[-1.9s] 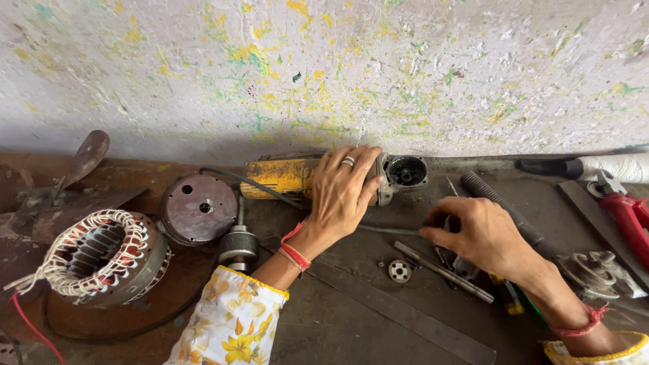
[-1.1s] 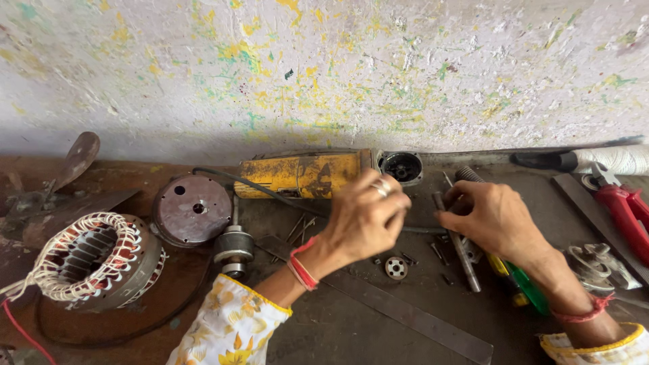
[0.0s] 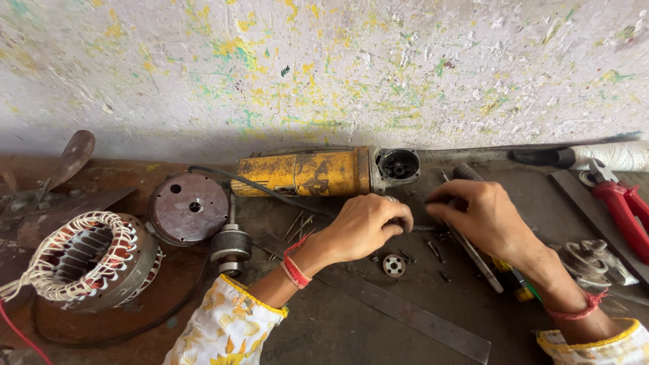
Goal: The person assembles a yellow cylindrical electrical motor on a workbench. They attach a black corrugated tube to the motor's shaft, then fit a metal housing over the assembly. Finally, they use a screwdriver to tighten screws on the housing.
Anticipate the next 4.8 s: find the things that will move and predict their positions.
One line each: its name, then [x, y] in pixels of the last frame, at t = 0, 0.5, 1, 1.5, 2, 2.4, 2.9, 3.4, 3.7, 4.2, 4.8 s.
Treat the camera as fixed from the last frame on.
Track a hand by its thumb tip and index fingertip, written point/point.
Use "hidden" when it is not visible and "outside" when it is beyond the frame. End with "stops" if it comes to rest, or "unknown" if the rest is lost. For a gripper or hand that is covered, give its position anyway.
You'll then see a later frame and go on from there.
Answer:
small dark screw: [408, 255] [410, 259] [392, 180] [388, 179] [383, 179] [384, 180] [384, 182] hidden hidden hidden hidden
left hand: [402, 231]/[406, 226] [363, 167]/[354, 141] [383, 198]/[368, 140] [380, 195]/[368, 137] [384, 194]/[372, 139] [385, 198]/[372, 140] [383, 203]/[374, 142] stops
right hand: [432, 209]/[432, 196] [415, 266]/[414, 249] [406, 186]/[408, 173] [395, 180]/[396, 171] [390, 182]/[393, 169] [389, 182]/[396, 170] [390, 183]/[391, 171] [409, 186]/[392, 172] [404, 186]/[392, 169] [407, 186]/[392, 161] [392, 185]/[393, 166]

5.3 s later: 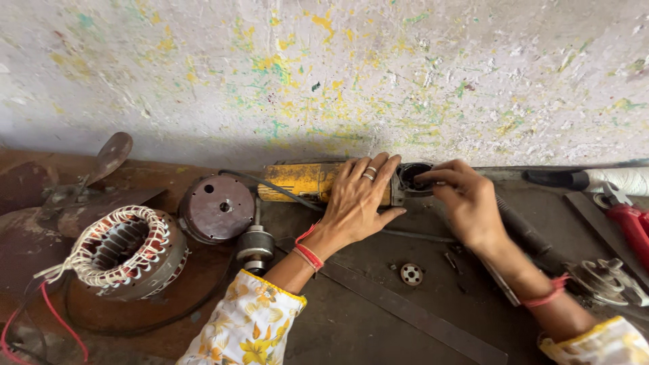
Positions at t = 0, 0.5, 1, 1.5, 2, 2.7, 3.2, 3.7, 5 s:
green-handled screwdriver: [520, 258] [520, 258] [520, 258] [499, 232] [414, 266] [403, 213] [478, 193] stops
left hand: [400, 211]/[393, 154] [406, 207]/[394, 156] [411, 207]/[402, 161] [451, 243]/[472, 236] [442, 248]/[420, 233] [387, 188]/[392, 168] [393, 199]/[385, 154] [405, 212]/[391, 160] [402, 212]/[378, 154]
right hand: [439, 189]/[422, 175] [492, 173]/[487, 158] [487, 206]/[484, 186] [465, 175]/[472, 155] [446, 183]/[442, 181] [418, 235]/[421, 192] [487, 205]/[492, 194] [486, 201]/[495, 192] [482, 207]/[487, 190]

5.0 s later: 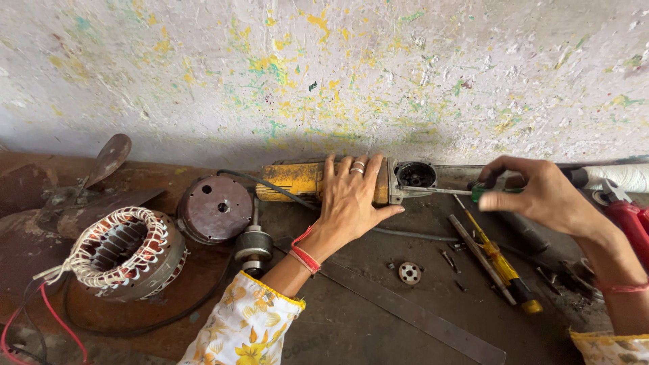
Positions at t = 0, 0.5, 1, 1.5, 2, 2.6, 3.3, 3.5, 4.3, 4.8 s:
green-handled screwdriver: [477, 194] [476, 190] [474, 187] [474, 184] [473, 183] [473, 188] [481, 193] [509, 194] [504, 247] [504, 247]
yellow-handled screwdriver: [494, 252] [494, 252] [494, 252] [494, 252] [494, 252] [494, 252] [494, 252] [494, 252] [517, 250] hidden
left hand: [402, 210]/[377, 153] [401, 210]/[376, 154] [401, 210]/[376, 154] [401, 209]/[376, 153] [402, 211]/[385, 152] [401, 208]/[395, 157] stops
right hand: [482, 204]/[487, 188] [481, 207]/[492, 183] [482, 202]/[493, 177] [474, 197]/[487, 181] [480, 192]/[483, 175] [472, 202]/[486, 180] [486, 186]/[489, 187] [505, 192]/[518, 190] [522, 265]/[526, 253] [554, 262]/[565, 243]

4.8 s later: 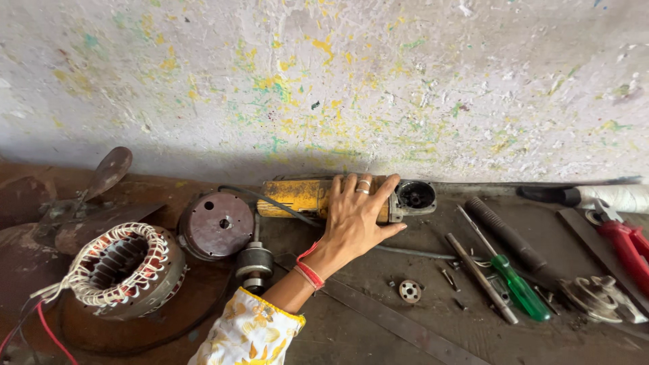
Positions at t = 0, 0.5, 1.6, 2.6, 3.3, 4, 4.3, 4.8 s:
green-handled screwdriver: [500, 262] [500, 262] [464, 217] stops
right hand: [550, 280]/[559, 261] [530, 277]/[542, 251] [476, 225]/[475, 210] [480, 226]/[483, 210] [482, 226]/[483, 209] [481, 228]/[480, 209] [479, 227]/[478, 209] [478, 230]/[472, 207]

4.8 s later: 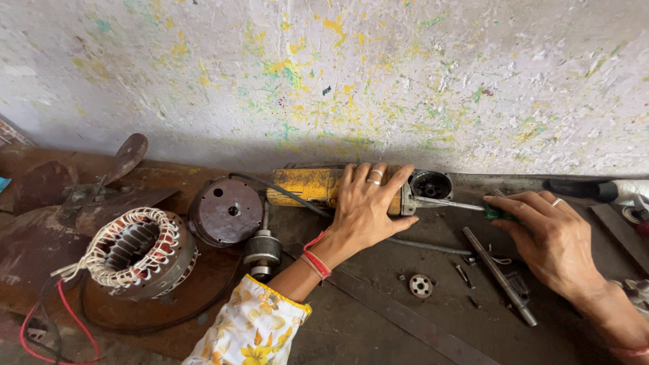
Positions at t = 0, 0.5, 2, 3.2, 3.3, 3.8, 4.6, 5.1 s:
green-handled screwdriver: [488, 210] [489, 207] [489, 216] [544, 184] [546, 189] [516, 220] [516, 243] [516, 243]
small dark screw: hidden hidden hidden hidden hidden [472, 261] [457, 262] [447, 263]
left hand: [412, 220]/[410, 166] [417, 225]/[388, 156] [415, 226]/[398, 155] [416, 225]/[404, 155] [417, 227]/[404, 155] [394, 222]/[385, 161] [400, 224]/[386, 161] [397, 226]/[396, 158]
right hand: [498, 223]/[491, 197] [501, 218]/[508, 199] [487, 217]/[493, 210] [539, 194]/[538, 196] [540, 197]/[549, 195] [502, 231]/[535, 214] [444, 284]/[438, 260] [451, 271]/[447, 256]

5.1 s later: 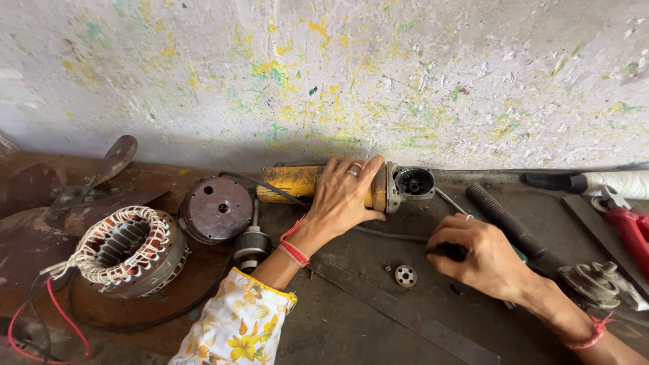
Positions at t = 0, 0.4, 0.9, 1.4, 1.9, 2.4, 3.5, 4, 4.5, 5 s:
yellow angle grinder: [346, 184] [348, 187] [354, 188] [354, 205] [355, 197] stops
small dark screw: [430, 253] [440, 238] [440, 236] [466, 211] [458, 215] [429, 191] [429, 186] hidden hidden hidden
left hand: [382, 220]/[380, 154] [376, 219]/[368, 162] [392, 216]/[373, 166] [387, 244]/[382, 181] [397, 228]/[384, 175] [403, 242]/[399, 154] [399, 233]/[399, 172] stops
right hand: [433, 260]/[429, 247] [444, 244]/[444, 233] [447, 241]/[447, 231] [472, 216]/[472, 214] [464, 220]/[464, 215] [440, 199]/[437, 185] [432, 186]/[430, 177] [440, 261]/[435, 249] [471, 240]/[470, 232] [495, 242]/[486, 218]

